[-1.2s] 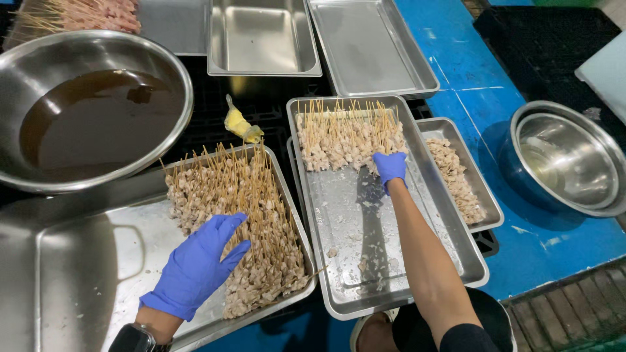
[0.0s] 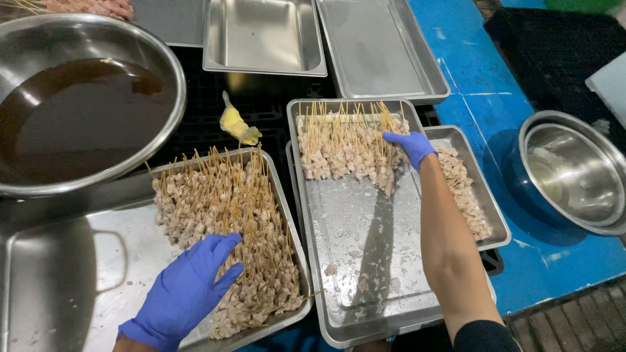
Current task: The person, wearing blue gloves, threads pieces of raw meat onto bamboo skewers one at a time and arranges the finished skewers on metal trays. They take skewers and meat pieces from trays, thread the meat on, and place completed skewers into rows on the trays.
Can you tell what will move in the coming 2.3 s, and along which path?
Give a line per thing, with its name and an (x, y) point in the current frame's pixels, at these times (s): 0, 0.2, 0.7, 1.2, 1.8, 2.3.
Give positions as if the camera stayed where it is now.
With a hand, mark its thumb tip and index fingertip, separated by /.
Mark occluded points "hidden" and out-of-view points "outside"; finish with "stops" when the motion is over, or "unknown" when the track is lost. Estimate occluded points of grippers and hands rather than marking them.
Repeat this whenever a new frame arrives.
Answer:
bunch of meat skewers: (370, 150) (372, 149) (386, 165) (404, 194) (352, 244) (352, 250)
left hand: (238, 268)/(235, 234) (237, 270)/(232, 238) (237, 268)/(235, 235) (236, 277)/(231, 245) (239, 291)/(235, 258) (245, 298)/(240, 265)
right hand: (387, 135)/(392, 137) (390, 140)/(392, 136) (403, 160)/(402, 161) (418, 195)/(418, 199) (386, 243)/(397, 244) (366, 273)/(371, 281)

